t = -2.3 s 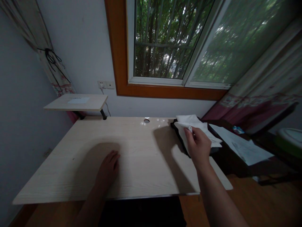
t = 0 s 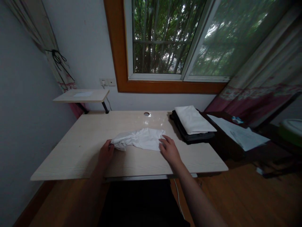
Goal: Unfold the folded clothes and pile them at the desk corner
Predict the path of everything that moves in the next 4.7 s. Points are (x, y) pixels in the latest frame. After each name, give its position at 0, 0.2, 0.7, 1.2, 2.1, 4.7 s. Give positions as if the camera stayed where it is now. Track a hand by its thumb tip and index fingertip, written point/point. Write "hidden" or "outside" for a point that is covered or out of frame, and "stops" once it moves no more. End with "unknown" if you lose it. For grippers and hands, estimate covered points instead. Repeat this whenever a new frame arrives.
white garment: (140, 139) (138, 141) (136, 142) (135, 142) (132, 141) (135, 142)
left hand: (113, 144)/(115, 142) (108, 144)/(111, 143) (108, 142)/(108, 139) (107, 140)/(107, 139) (105, 143)/(104, 137) unknown

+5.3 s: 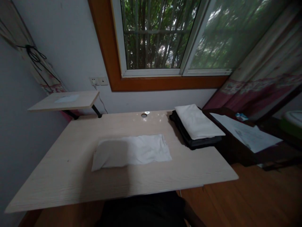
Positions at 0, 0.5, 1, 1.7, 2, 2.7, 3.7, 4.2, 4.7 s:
white garment: (132, 151) (132, 151) (133, 150) (130, 160) (131, 153) (132, 153) (134, 152) (134, 152) (130, 152)

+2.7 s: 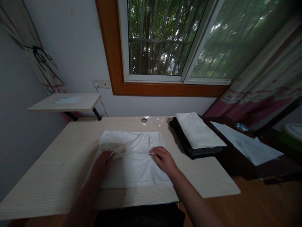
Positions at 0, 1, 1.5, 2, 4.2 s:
white garment: (131, 160) (132, 159) (133, 159) (128, 159) (97, 143)
left hand: (114, 154)/(115, 152) (101, 149)/(104, 151) (103, 150)/(106, 151) (90, 141)/(95, 139) (82, 132)/(80, 126)
right hand: (153, 155)/(149, 154) (175, 143)/(176, 141) (161, 147)/(161, 147) (153, 143)/(152, 144) (140, 125)/(140, 124)

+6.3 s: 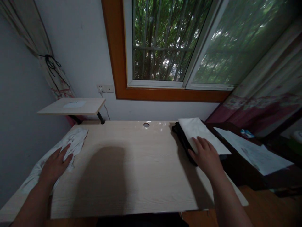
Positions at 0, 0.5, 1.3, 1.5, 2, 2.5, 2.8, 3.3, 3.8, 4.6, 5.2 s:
white garment: (63, 151) (56, 161) stops
white shirt: (201, 135) (201, 135) (195, 135) (179, 142) (137, 148) (135, 157) (133, 156) (135, 155) (138, 153) (130, 157) (133, 156)
right hand: (191, 147)/(193, 138) (196, 151)/(200, 140) (195, 146)/(200, 141) (182, 143)/(185, 139) (158, 141)/(157, 140) (150, 166)/(150, 157) (140, 177)/(136, 163) (150, 144)/(146, 143) (165, 147)/(164, 143) (147, 159)/(149, 159) (133, 176)/(128, 168)

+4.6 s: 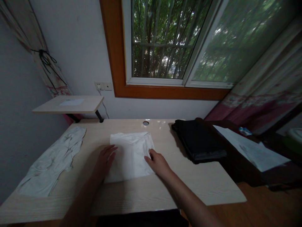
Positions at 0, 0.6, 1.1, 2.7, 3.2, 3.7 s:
white shirt: (130, 156) (132, 154) (130, 155) (111, 150) (123, 138) (135, 154)
left hand: (114, 153)/(116, 148) (130, 145)/(131, 143) (124, 154)/(124, 157) (87, 141)/(90, 137) (46, 121)/(52, 119) (87, 120)/(83, 113)
right hand: (146, 157)/(148, 157) (133, 175)/(128, 167) (146, 168)/(138, 157) (136, 160)/(134, 159) (198, 118)/(199, 120) (181, 125)/(181, 123)

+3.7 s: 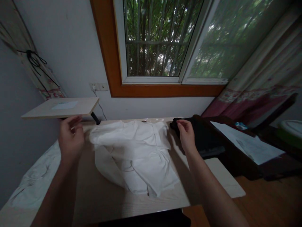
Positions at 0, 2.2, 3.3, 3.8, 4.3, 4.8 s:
white shirt: (134, 156) (131, 158) (129, 162) (129, 163) stops
left hand: (81, 123)/(77, 116) (92, 151)/(97, 145) (85, 179)/(90, 180) (112, 148)/(117, 147) (122, 147)/(125, 143) (123, 145)/(123, 145)
right hand: (179, 123)/(179, 121) (168, 140)/(165, 136) (178, 147)/(176, 147) (142, 149)/(139, 142) (147, 162)/(147, 161) (150, 164)/(149, 165)

